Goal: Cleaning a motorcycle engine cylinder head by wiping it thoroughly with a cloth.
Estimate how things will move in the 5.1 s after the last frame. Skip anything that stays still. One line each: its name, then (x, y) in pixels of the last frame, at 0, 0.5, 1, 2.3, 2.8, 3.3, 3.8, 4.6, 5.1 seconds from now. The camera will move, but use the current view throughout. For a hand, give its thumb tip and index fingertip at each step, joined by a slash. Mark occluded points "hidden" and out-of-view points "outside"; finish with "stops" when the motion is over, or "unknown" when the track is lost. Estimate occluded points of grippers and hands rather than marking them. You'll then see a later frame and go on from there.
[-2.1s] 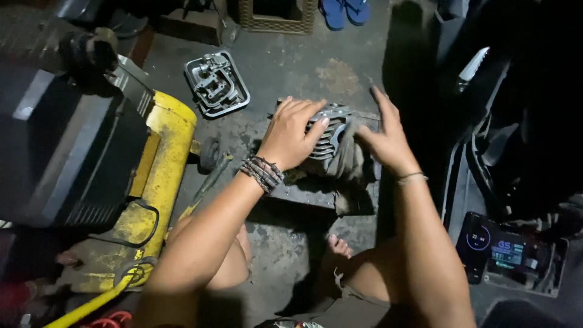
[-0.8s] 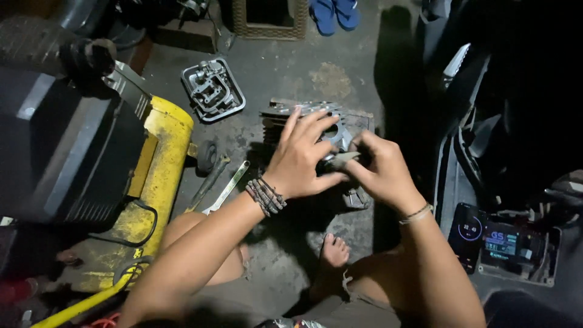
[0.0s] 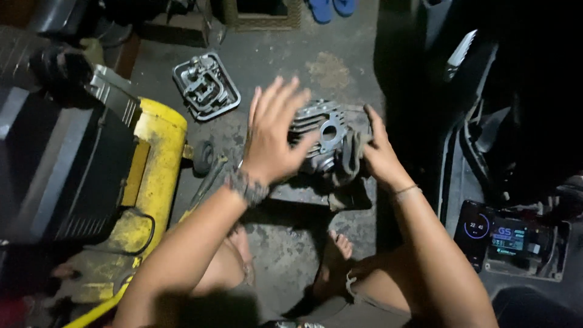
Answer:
grey-brown cloth: (352, 153) (343, 149) (348, 147) (346, 147) (356, 152) (405, 142) (412, 133) (402, 149) (352, 156)
left hand: (320, 132)/(310, 92) (317, 122)/(312, 102) (315, 121)/(311, 103) (312, 118)/(308, 98) (314, 118)/(309, 98) (310, 120)/(308, 102) (311, 119)/(308, 102) (308, 115)/(306, 105) (309, 117)/(307, 107)
right hand: (359, 142)/(365, 101) (343, 121)/(358, 99) (353, 125)/(359, 103) (341, 121)/(355, 97) (373, 142)/(364, 124) (407, 142)/(401, 122) (411, 141)/(403, 121) (370, 168)/(365, 140) (349, 183)/(354, 150)

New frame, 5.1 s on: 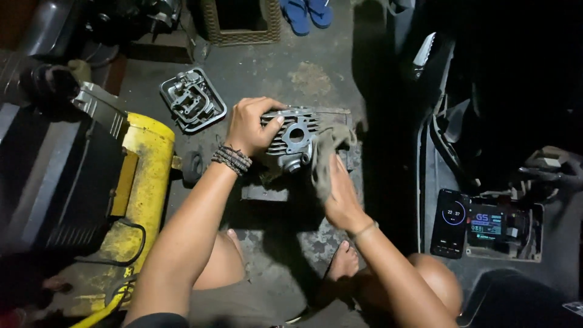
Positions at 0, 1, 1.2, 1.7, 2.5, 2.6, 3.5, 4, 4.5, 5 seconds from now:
grey-brown cloth: (328, 155) (328, 161) (330, 154) (331, 155) (332, 157) (333, 156) (327, 160) (323, 161) (325, 160) (335, 173)
right hand: (327, 180)/(329, 149) (323, 189)/(328, 151) (331, 177)/(337, 144) (332, 182)/(340, 149) (327, 179)/(342, 145) (330, 178)/(342, 144) (318, 194)/(335, 156) (311, 198)/(332, 162) (295, 204)/(318, 165) (340, 197)/(354, 167)

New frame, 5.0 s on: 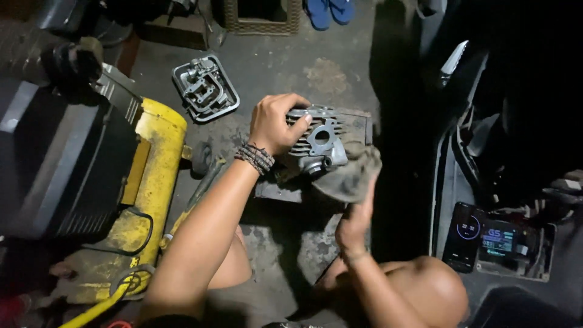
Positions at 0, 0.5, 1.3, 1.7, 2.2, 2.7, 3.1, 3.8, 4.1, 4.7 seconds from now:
grey-brown cloth: (352, 176) (364, 177) (360, 169) (356, 175) (337, 165) (338, 165) (336, 160) (329, 155) (328, 153) (328, 149)
right hand: (356, 201)/(372, 170) (402, 181)/(381, 173) (390, 170)/(376, 161) (390, 179)/(377, 179) (308, 196)/(337, 164) (312, 201)/(338, 166) (318, 185)/(340, 148) (294, 194)/(317, 156) (288, 193)/(319, 155) (288, 190)/(318, 149)

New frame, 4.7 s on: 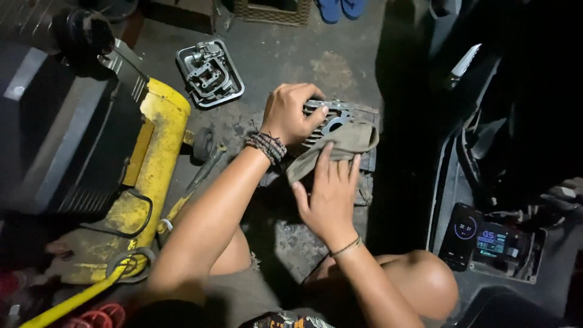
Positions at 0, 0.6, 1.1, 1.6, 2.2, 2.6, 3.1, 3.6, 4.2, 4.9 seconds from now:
grey-brown cloth: (337, 146) (335, 141) (339, 132) (341, 140) (353, 142) (350, 134) (351, 126) (347, 123) (347, 129) (352, 130)
right hand: (293, 184)/(328, 145) (295, 183)/(317, 148) (295, 172)/(318, 136) (299, 186)/(318, 148) (325, 176)/(346, 138) (320, 173)/(342, 134) (322, 165)/(345, 123) (316, 163)/(341, 117) (324, 171)/(344, 128) (322, 174)/(341, 129)

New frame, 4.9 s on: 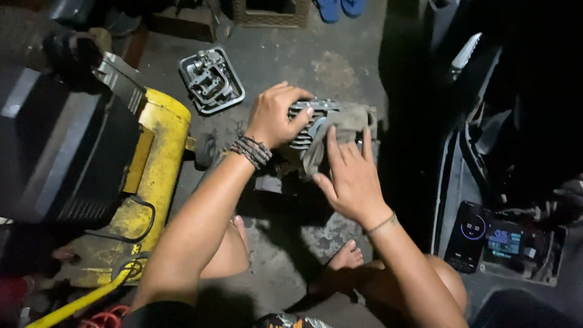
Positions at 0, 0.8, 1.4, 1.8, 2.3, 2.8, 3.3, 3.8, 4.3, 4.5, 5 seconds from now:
grey-brown cloth: (341, 129) (340, 129) (359, 145) (344, 127) (345, 134) (345, 128) (341, 127) (346, 127) stops
right hand: (313, 175)/(330, 128) (324, 177)/(331, 133) (371, 163)/(384, 127) (325, 171)/(343, 124) (344, 164)/(367, 125) (336, 167)/(360, 123) (334, 164)/(358, 119) (338, 165)/(359, 122) (333, 161)/(354, 117) (328, 160)/(348, 115) (319, 175)/(343, 122)

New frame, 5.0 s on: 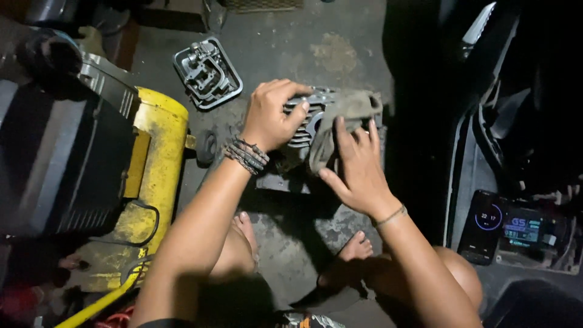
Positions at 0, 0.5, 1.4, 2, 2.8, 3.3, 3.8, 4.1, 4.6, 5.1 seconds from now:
grey-brown cloth: (343, 118) (339, 120) (357, 138) (344, 130) (335, 134) (335, 130) (342, 129) stops
right hand: (317, 173)/(339, 117) (316, 171)/(341, 116) (366, 142)/(375, 114) (315, 180)/(338, 134) (311, 179)/(331, 136) (306, 181)/(322, 137) (318, 173)/(334, 130) (316, 177)/(327, 134) (324, 166)/(333, 126) (324, 162)/(331, 128)

